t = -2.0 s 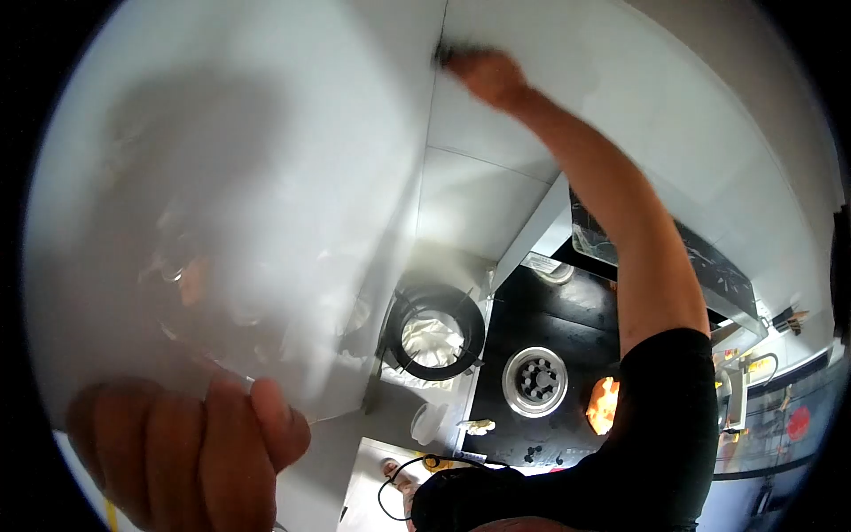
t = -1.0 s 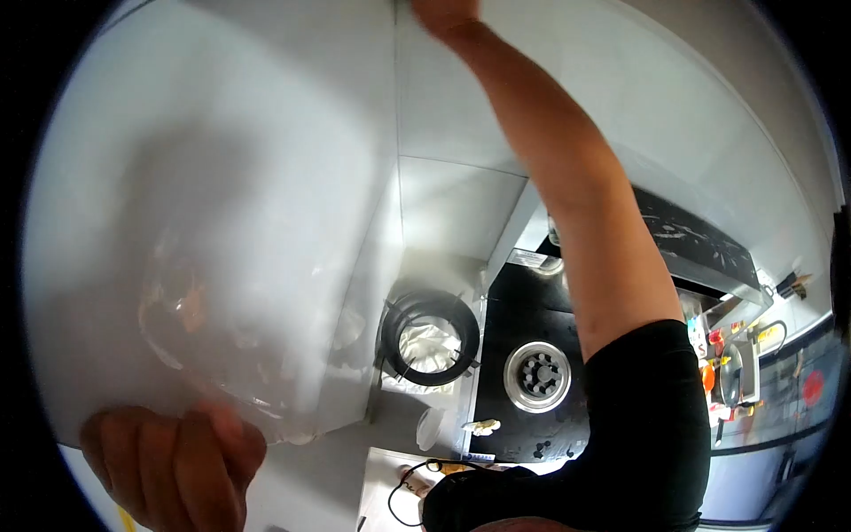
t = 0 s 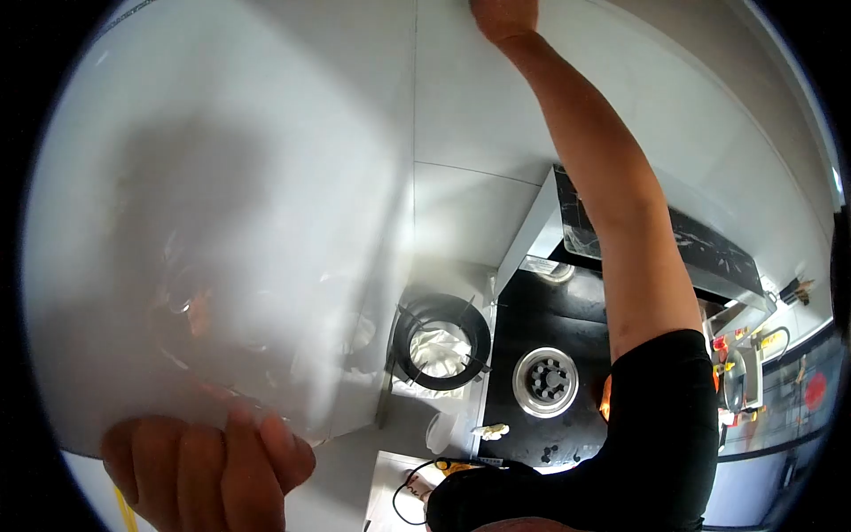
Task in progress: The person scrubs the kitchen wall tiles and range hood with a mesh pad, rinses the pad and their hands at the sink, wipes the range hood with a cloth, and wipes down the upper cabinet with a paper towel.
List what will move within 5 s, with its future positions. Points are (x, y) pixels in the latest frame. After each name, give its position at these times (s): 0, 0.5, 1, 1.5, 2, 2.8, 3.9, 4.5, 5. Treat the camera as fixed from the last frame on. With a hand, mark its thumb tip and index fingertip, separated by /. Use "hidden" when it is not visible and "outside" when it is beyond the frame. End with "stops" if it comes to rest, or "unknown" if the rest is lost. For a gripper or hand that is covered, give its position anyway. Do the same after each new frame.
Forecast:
gray mesh scrubbing pad: (608, 101) (440, 93) (434, 138) (423, 86) (442, 136) (470, 146) (519, 172) (428, 243) (430, 248)
left hand: (236, 409)/(239, 446) (245, 408)/(235, 442) (250, 403)/(237, 430) (228, 421)/(214, 424) (246, 409)/(242, 437) (287, 430)/(232, 434) (341, 398)/(271, 421) (335, 396)/(269, 400) (289, 413)/(247, 411)
right hand: outside (460, 97)/(448, 95) (442, 129)/(437, 125) (425, 100)/(424, 86) (446, 147)/(447, 140) (468, 155)/(473, 156) (525, 175)/(521, 175) (444, 239)/(444, 238) (436, 251)/(434, 251)

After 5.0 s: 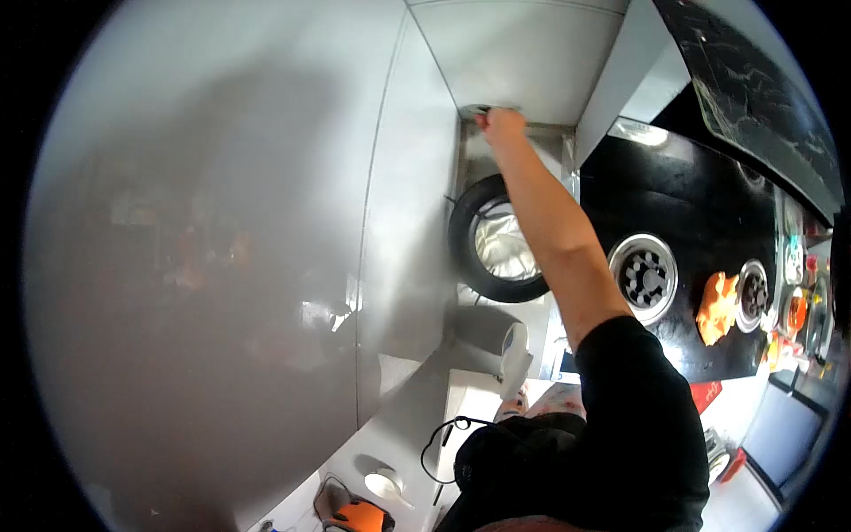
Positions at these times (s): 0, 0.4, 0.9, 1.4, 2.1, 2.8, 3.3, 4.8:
gray mesh scrubbing pad: (480, 112) (442, 48) (454, 103) (479, 41) (517, 110) (677, 302) (747, 310) hidden
right hand: (489, 113)/(486, 114) (434, 54)/(442, 61) (456, 106)/(460, 105) (492, 46)/(494, 45) (532, 114)/(536, 114) (692, 301)/(673, 293) (759, 306)/(750, 295) unknown

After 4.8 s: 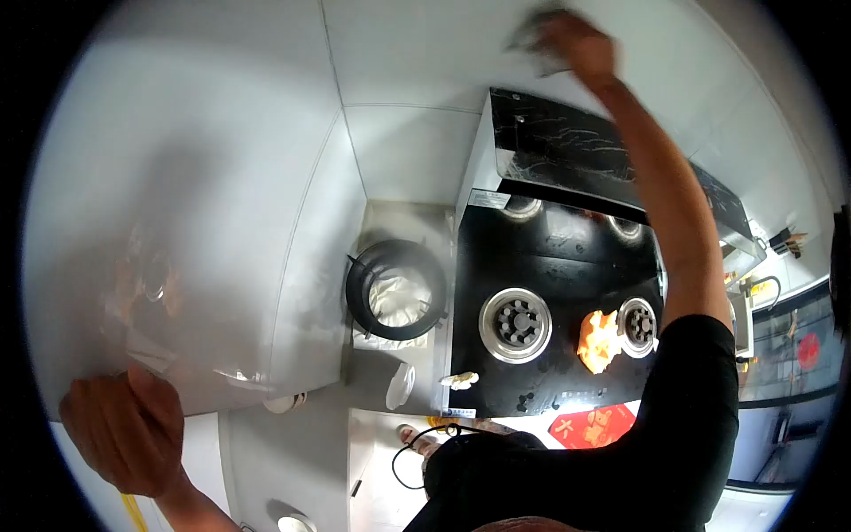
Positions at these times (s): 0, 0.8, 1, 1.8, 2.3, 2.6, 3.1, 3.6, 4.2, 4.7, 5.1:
gray mesh scrubbing pad: (541, 37) (667, 53) (719, 78) (720, 56) (573, 15) (729, 128) (684, 118) (717, 343) (702, 443) (699, 447) (698, 437)
left hand: (126, 363)/(121, 386) (121, 371)/(125, 401) (125, 376)/(131, 411) (123, 372)/(126, 405) (111, 353)/(109, 370) (116, 358)/(114, 387) (115, 337)/(127, 380) (136, 342)/(137, 379) (403, 478)/(400, 476) (422, 491)/(423, 490) (467, 489)/(467, 486)
right hand: (560, 37)/(559, 28) (674, 55)/(677, 57) (719, 78)/(721, 78) (723, 51)/(721, 55) (586, 28)/(580, 16) (714, 120)/(718, 118) (686, 131)/(685, 114) (720, 349)/(718, 338) (705, 448)/(705, 437) (703, 447)/(701, 440) (703, 439)/(703, 431)

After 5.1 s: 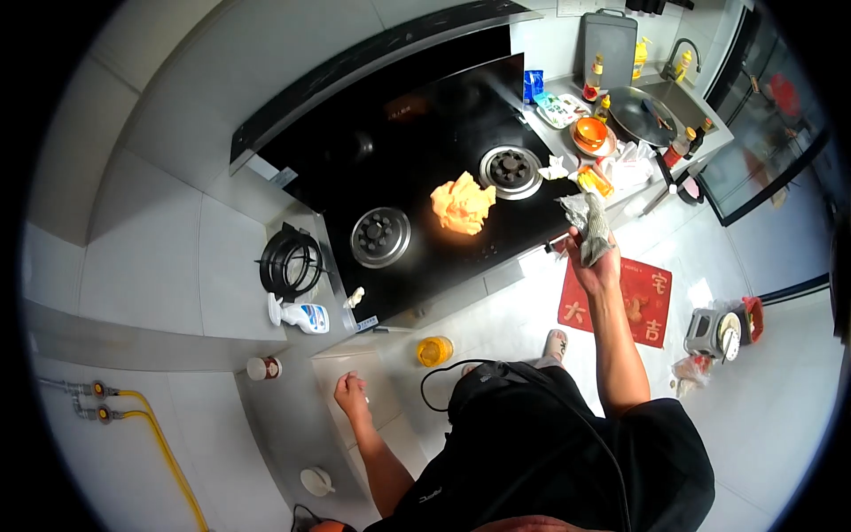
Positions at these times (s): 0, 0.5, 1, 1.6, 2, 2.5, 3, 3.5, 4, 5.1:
gray mesh scrubbing pad: (588, 223) (664, 215) (626, 186) (556, 94) (504, 8) (494, 5) (489, 10) (300, 92) (294, 130) (321, 82)
left hand: (353, 373)/(356, 372) (428, 343)/(432, 342) (432, 304)/(435, 305) (397, 293)/(402, 295) (405, 317)/(410, 318) (412, 324)/(416, 325) (386, 315)/(393, 319) (377, 323)/(384, 325) (340, 297)/(346, 297) (299, 185)/(301, 183)
right hand: (603, 222)/(588, 212) (676, 213)/(662, 201) (635, 183)/(624, 181) (556, 86)/(551, 90) (505, 4)/outside (493, 10)/outside (488, 13)/(497, 15) (306, 94)/(305, 90) (299, 135)/(294, 126) (339, 87)/(339, 84)

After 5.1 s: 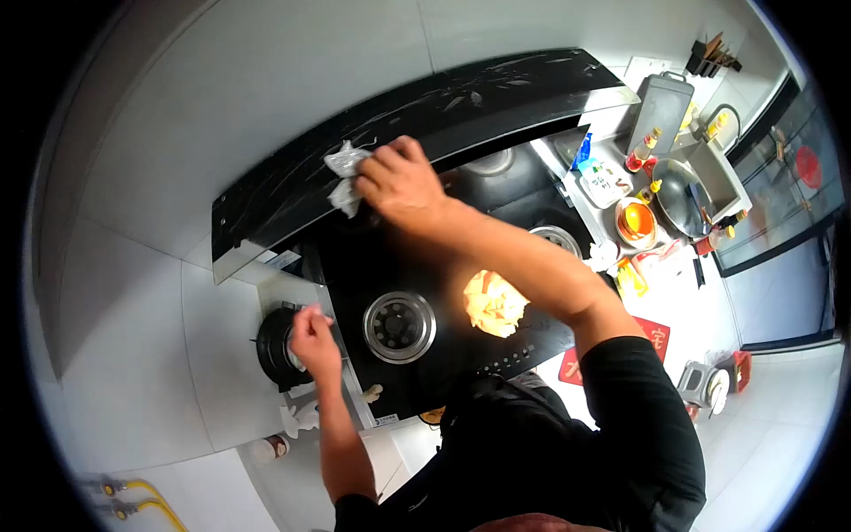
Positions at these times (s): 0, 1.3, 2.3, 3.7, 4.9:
gray mesh scrubbing pad: (347, 174) (603, 86) (623, 84) (624, 82) (609, 88)
left hand: (316, 314)/(317, 308) (253, 259)/(246, 248) (251, 261)/(244, 247) stops
right hand: (377, 187)/(376, 182) (609, 103)/(609, 94) (635, 100)/(633, 86) (631, 97)/(629, 86) (618, 104)/(618, 91)

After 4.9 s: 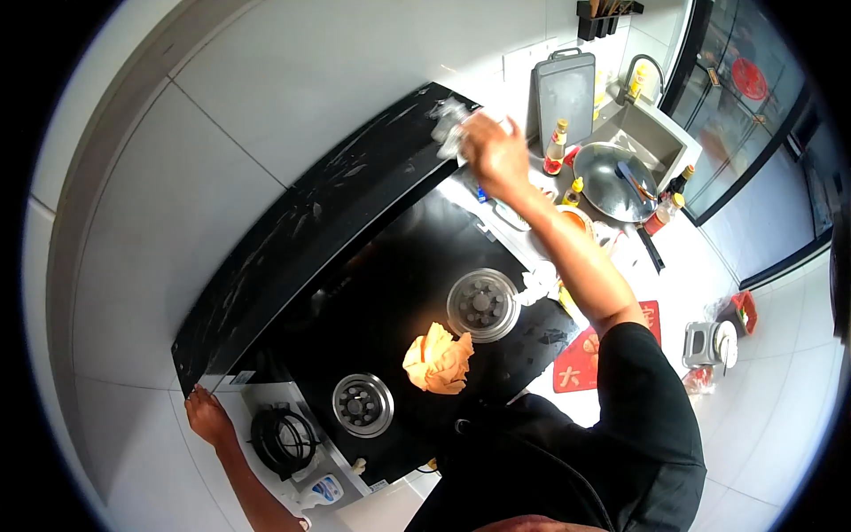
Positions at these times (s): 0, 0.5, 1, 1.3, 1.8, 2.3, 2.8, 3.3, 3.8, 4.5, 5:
gray mesh scrubbing pad: (451, 128) (454, 121) (242, 322) (383, 138) (266, 232) (289, 206) (316, 170) (363, 116) (341, 133) (329, 140) (232, 286)
right hand: (466, 142)/(464, 124) (454, 138)/(458, 121) (270, 325)/(256, 304) (389, 161)/(385, 150) (295, 232)/(291, 220) (317, 207)/(322, 199) (347, 178)/(343, 170) (377, 127)/(378, 118) (362, 132)/(352, 125) (347, 159)/(349, 156) (248, 307)/(251, 278)

